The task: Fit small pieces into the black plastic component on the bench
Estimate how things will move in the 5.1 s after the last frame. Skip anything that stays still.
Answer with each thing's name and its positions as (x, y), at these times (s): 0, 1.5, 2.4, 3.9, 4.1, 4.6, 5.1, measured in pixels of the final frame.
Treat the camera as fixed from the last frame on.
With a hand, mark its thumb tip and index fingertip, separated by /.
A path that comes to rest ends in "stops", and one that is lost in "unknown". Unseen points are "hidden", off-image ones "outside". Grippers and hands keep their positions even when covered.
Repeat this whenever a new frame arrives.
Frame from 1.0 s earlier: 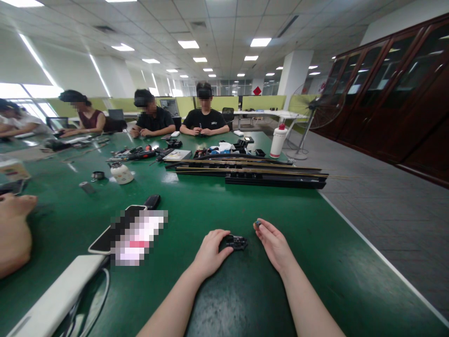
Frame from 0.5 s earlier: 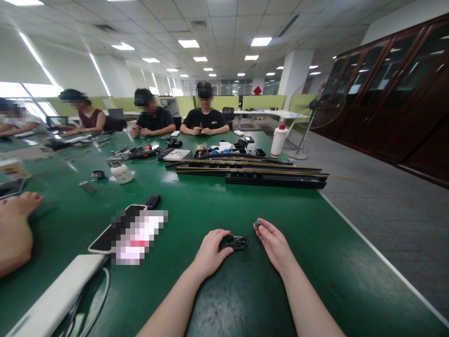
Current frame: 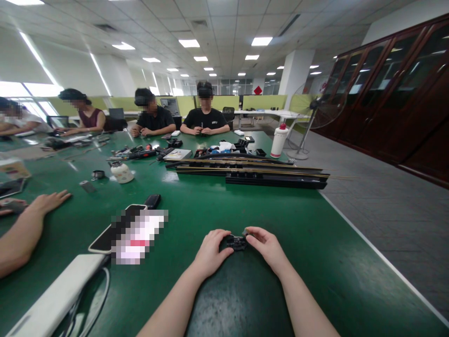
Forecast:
small grey scroll wheel: (246, 233) (238, 239) (238, 237) (238, 230) (237, 230) (242, 228) (249, 222)
left hand: (230, 250)/(232, 234) (229, 245)/(231, 232) (230, 243)/(232, 231) (231, 241)/(235, 228) stops
right hand: (246, 237)/(245, 230) (241, 249)/(237, 235) (241, 245)/(238, 233) (241, 242)/(236, 235) (240, 240)/(236, 234) (244, 231)/(242, 226) (250, 223)/(249, 218)

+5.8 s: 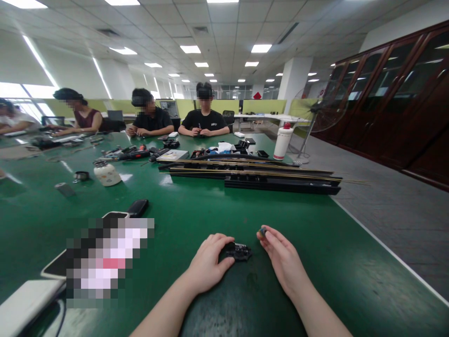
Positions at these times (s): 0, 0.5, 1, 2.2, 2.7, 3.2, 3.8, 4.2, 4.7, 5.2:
small grey scroll wheel: (263, 231) (263, 232) (261, 232) (239, 247) (239, 246) (239, 247) (241, 246) (240, 248) stops
right hand: (266, 231)/(263, 227) (267, 231)/(264, 228) (265, 232)/(261, 228) (242, 260)/(236, 251) (243, 258)/(237, 250) (243, 260)/(236, 252) (247, 256)/(243, 238) (246, 254)/(244, 239) (244, 255)/(240, 244) (243, 257)/(239, 244)

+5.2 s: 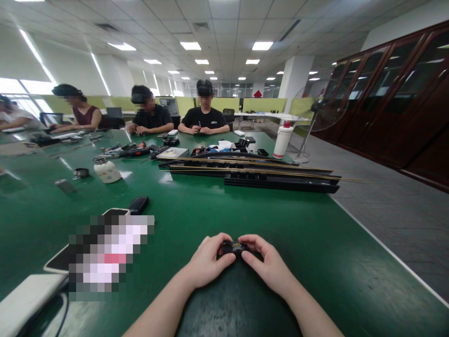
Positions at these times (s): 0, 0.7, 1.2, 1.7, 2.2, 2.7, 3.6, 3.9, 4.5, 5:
small grey scroll wheel: (239, 245) (238, 244) (237, 244) (238, 244) (242, 243) (253, 235) (258, 230) (258, 230) (253, 234) (239, 245)
right hand: (243, 253)/(240, 241) (243, 254)/(238, 241) (241, 258)/(237, 248) (241, 260)/(237, 252) (243, 252)/(240, 242) (255, 237)/(254, 230) (262, 232)/(260, 229) (262, 232)/(260, 228) (255, 237)/(254, 230) (243, 259)/(238, 251)

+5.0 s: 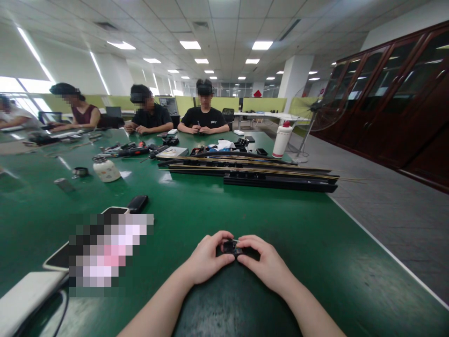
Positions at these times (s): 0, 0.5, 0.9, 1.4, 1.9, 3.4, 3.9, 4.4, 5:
left hand: (232, 258)/(233, 239) (231, 255)/(232, 236) (230, 251)/(232, 233) (228, 248)/(231, 230) (228, 247)/(231, 232) (229, 248)/(231, 233) (229, 246)/(230, 233) stops
right hand: (241, 257)/(236, 248) (241, 257)/(236, 244) (244, 250)/(241, 232) (243, 248)/(240, 234) (244, 246)/(240, 234) (246, 245)/(242, 231) (246, 245)/(242, 234) stops

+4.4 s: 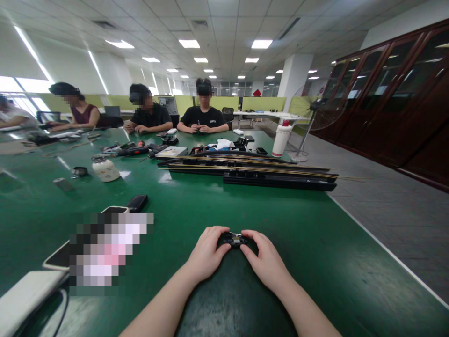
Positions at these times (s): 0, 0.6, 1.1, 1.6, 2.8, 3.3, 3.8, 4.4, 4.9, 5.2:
small grey scroll wheel: (238, 237) (237, 237) (238, 237) (238, 237) (238, 238) (238, 238) (245, 235) (250, 229) (256, 225) (257, 224)
left hand: (227, 245)/(230, 232) (227, 242)/(230, 231) (227, 242)/(230, 232) (227, 241)/(230, 232) (230, 254)/(232, 234) (230, 253)/(233, 235) (229, 250)/(232, 232) stops
right hand: (244, 245)/(241, 234) (244, 243)/(240, 235) (244, 242)/(240, 235) (244, 241)/(240, 236) (241, 251)/(237, 243) (241, 250)/(238, 242) (245, 240)/(244, 234) (253, 231)/(251, 224) (259, 226)/(254, 222) (260, 225)/(256, 222)

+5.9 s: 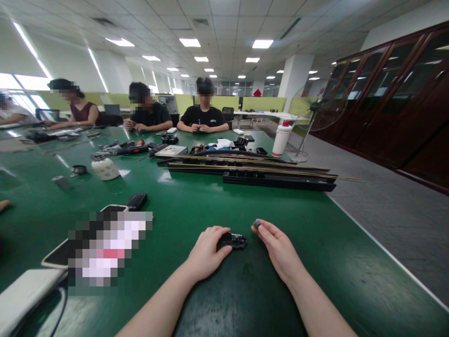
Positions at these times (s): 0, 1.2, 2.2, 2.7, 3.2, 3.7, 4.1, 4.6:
small grey scroll wheel: (257, 224) (236, 237) stops
right hand: (259, 226)/(256, 222) (239, 249)/(234, 240) (241, 248)/(234, 240) (242, 250)/(236, 234) (244, 246)/(238, 232) (244, 245)/(239, 233) stops

